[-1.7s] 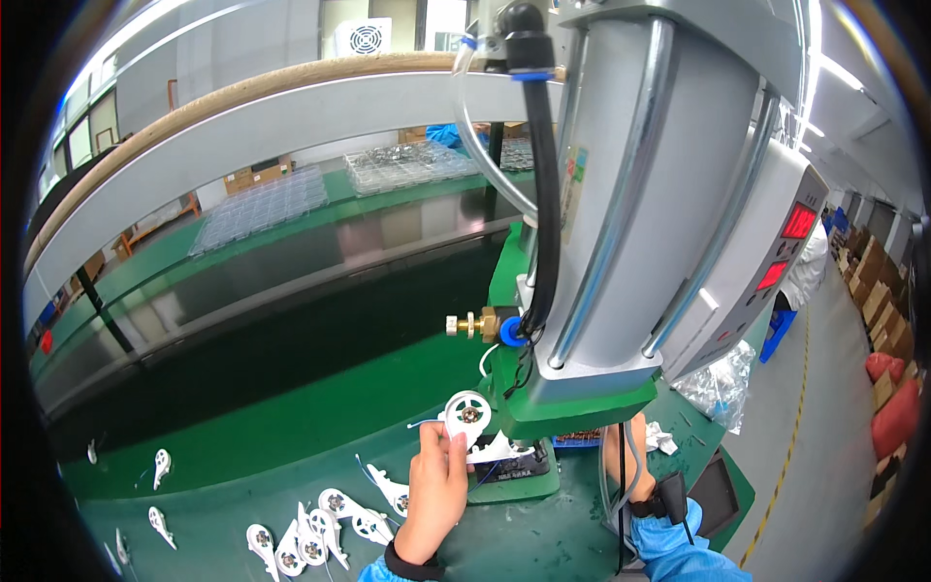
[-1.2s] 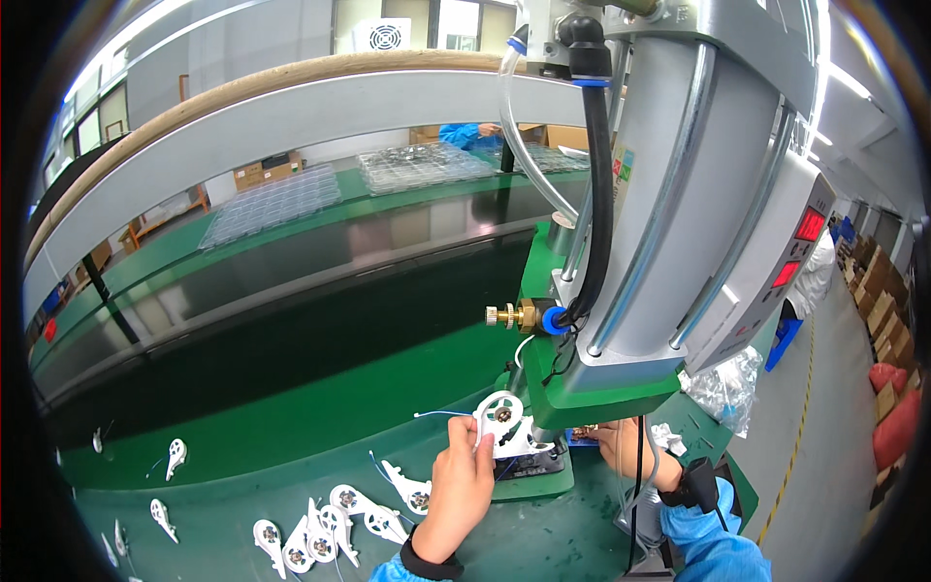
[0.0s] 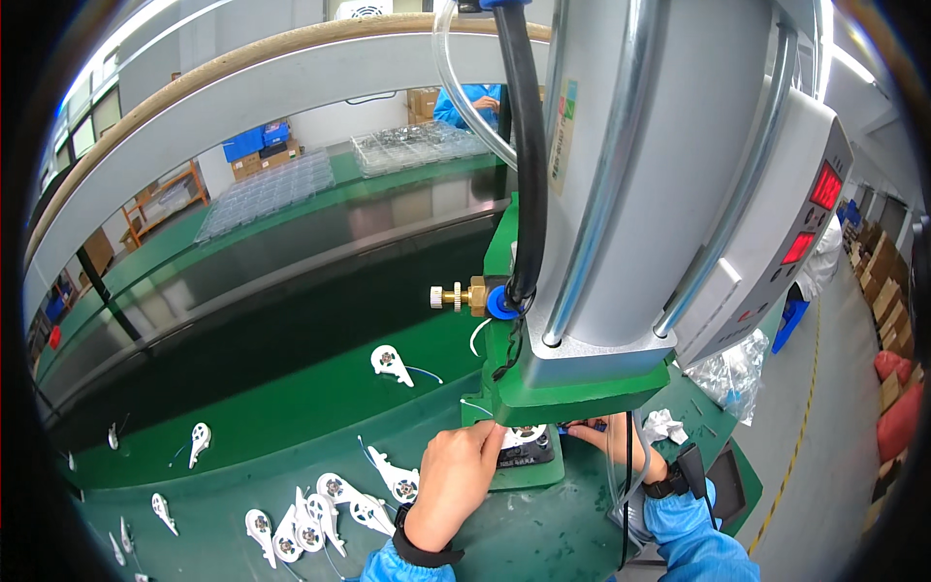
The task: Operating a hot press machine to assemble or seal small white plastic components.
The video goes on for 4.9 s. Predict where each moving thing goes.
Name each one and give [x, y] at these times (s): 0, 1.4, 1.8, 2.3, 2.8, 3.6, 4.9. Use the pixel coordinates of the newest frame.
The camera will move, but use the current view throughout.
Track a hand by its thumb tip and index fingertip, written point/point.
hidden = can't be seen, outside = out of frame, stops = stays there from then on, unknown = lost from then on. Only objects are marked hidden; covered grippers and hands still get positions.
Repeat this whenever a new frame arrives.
white plastic wheel-shaped part with wire: [524, 434] [501, 440] [501, 440] [501, 440] [501, 440] hidden hidden
white plastic wheel-shaped part with wire: [397, 479] [431, 401] [467, 403] [461, 392] [458, 396] [405, 333] [534, 432]
left hand: [500, 430]/[493, 439] [434, 417]/[443, 409] [472, 425]/[457, 426] [460, 416]/[445, 417] [460, 417]/[445, 418] [409, 353]/[394, 352] [493, 426]/[467, 433]
right hand: [572, 432]/[572, 422] [583, 455]/[577, 443] [528, 429]/[524, 410] [612, 403]/[616, 384] [582, 419]/[578, 400] [574, 408]/[576, 401] [599, 397]/[600, 391]

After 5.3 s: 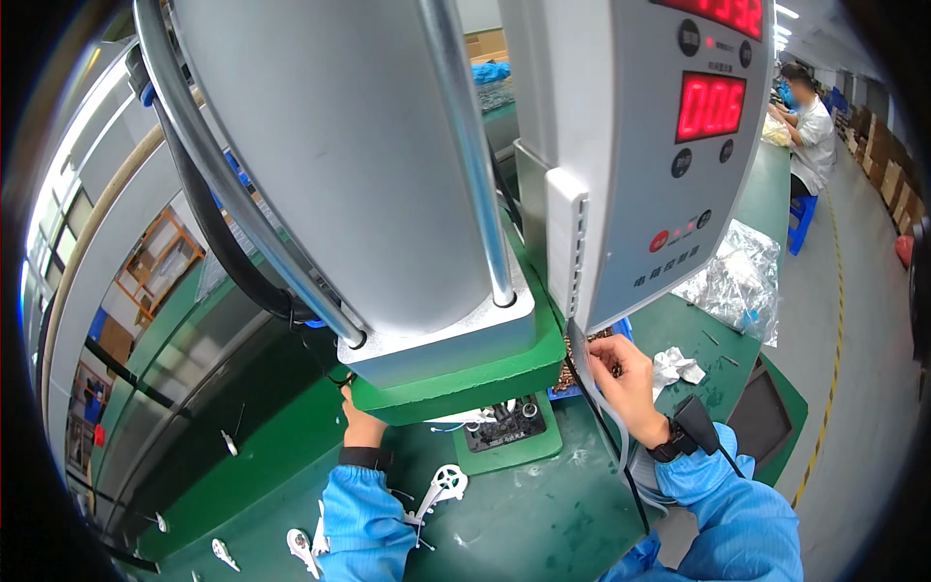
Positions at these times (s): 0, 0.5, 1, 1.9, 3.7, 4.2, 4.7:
white plastic wheel-shaped part with wire: [317, 405] [366, 374] [374, 379] [411, 403] [479, 414] stops
white plastic wheel-shaped part with wire: [230, 444] [230, 444] [230, 444] [230, 444] hidden [319, 384] hidden
left hand: [388, 390]/[380, 374] [370, 385]/[359, 379] [413, 386]/[419, 387] [447, 399]/[457, 399] [365, 353]/[363, 351] [317, 382]/[305, 369] [403, 401]/[406, 369]
right hand: [590, 358]/[593, 350] [616, 410]/[609, 399] [512, 403]/[509, 392] [598, 369]/[598, 368] [587, 359]/[589, 350] [585, 354]/[585, 342] [565, 415]/[556, 404]

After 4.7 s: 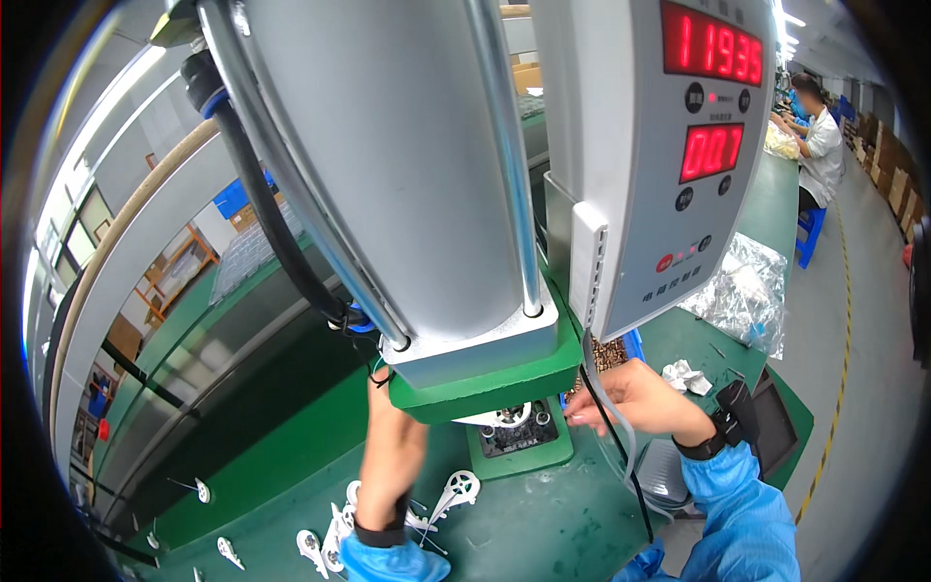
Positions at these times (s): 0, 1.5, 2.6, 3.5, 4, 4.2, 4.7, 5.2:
white plastic wheel-shaped part with wire: hidden hidden [510, 423] [488, 425] stops
white plastic wheel-shaped part with wire: [202, 490] [202, 490] [202, 490] [202, 490] [250, 441] [248, 442] [219, 401] [381, 428]
left hand: [422, 409]/[426, 378] [475, 421]/[474, 418] [506, 413]/[497, 396] [282, 452]/[278, 426] [271, 452]/[257, 436] [280, 451]/[258, 440] [327, 391]/[343, 401] [389, 418]/[402, 412]
right hand: [578, 424]/[569, 413] [596, 403]/[587, 398] [596, 391]/[599, 382] [608, 384]/[603, 371] [615, 398]/[606, 389] [612, 395]/[606, 384] [546, 393]/[538, 379] [523, 412]/[517, 384]

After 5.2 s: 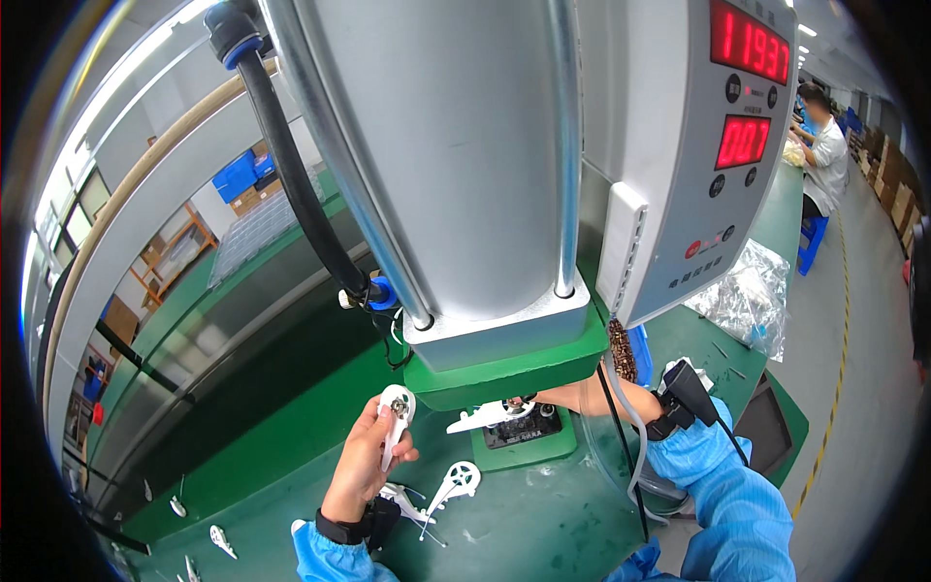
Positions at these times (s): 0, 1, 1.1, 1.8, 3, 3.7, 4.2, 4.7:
white plastic wheel-shaped part with wire: [396, 415] [418, 414] [415, 414] [444, 417] [500, 414] [485, 416] [486, 416] [497, 411]
left hand: [387, 406]/[400, 400] [450, 415]/[414, 379] [449, 414]/[414, 379] [481, 407]/[445, 376] [518, 423]/[492, 390] [497, 426]/[470, 398] [478, 422]/[469, 410] [484, 425]/[479, 409]
right hand: [526, 402]/[520, 374] [597, 346]/[595, 331] [597, 348]/[596, 335] [596, 375]/[590, 374] [594, 369]/[593, 364] [605, 343]/[609, 331] [633, 334]/[633, 329] [578, 394]/[575, 382]

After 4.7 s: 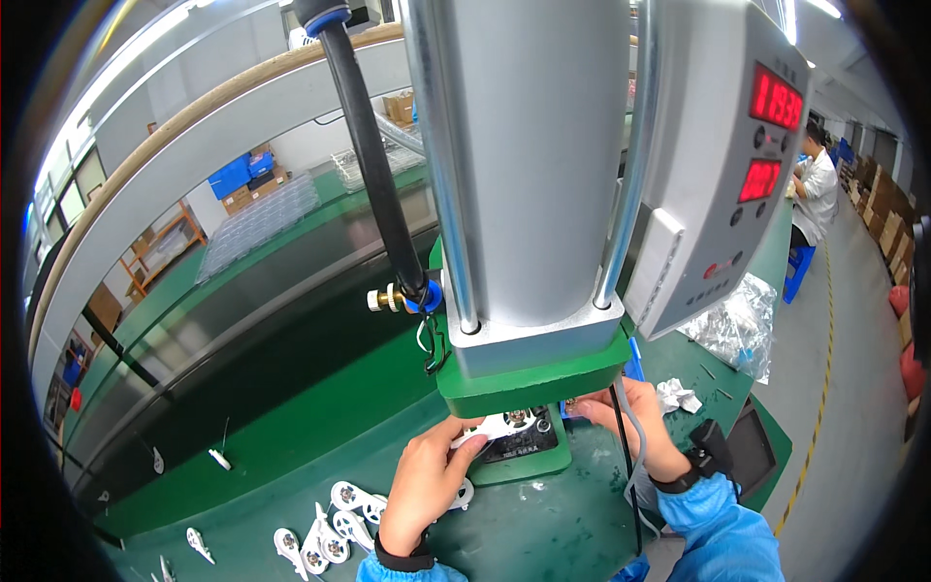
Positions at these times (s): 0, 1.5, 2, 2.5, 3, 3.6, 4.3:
white plastic wheel-shaped part with wire: [500, 425] [489, 429] [485, 428] [481, 429] [502, 430] [338, 355] [338, 355]
white plastic wheel-shaped part with wire: [220, 458] [220, 458] [220, 458] [220, 458] [220, 458] [317, 395] [502, 421]
left hand: [480, 440]/[474, 424] [477, 437]/[470, 426] [457, 438]/[457, 422] [465, 439]/[466, 422] [487, 425]/[487, 419] [324, 403]/[309, 378] [495, 412]/[493, 386]
right hand: [573, 410]/[569, 399] [529, 424]/[514, 401] [625, 344]/[626, 332] [579, 395]/[575, 373] [575, 393]/[573, 388] [596, 391]/[593, 391] [616, 377]/[612, 371]

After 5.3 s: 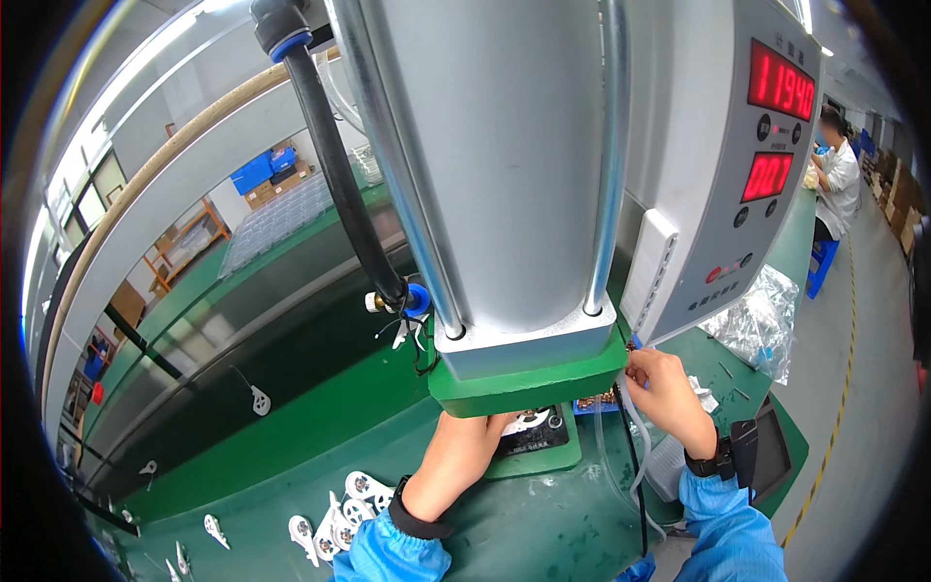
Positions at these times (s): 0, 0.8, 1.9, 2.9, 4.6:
white plastic wheel-shaped part with wire: [529, 422] hidden hidden [509, 534] [509, 534]
white plastic wheel-shaped part with wire: [259, 400] [259, 400] [259, 400] hidden [525, 420]
left hand: [514, 406]/[509, 392] [504, 416]/[508, 398] [531, 438]/[522, 414] [342, 374]/[342, 351] [506, 401]/[509, 393]
right hand: [626, 377]/[626, 372] [625, 360]/[627, 351] [629, 362]/[631, 351] [629, 391]/[635, 370] [617, 390]/[615, 377]

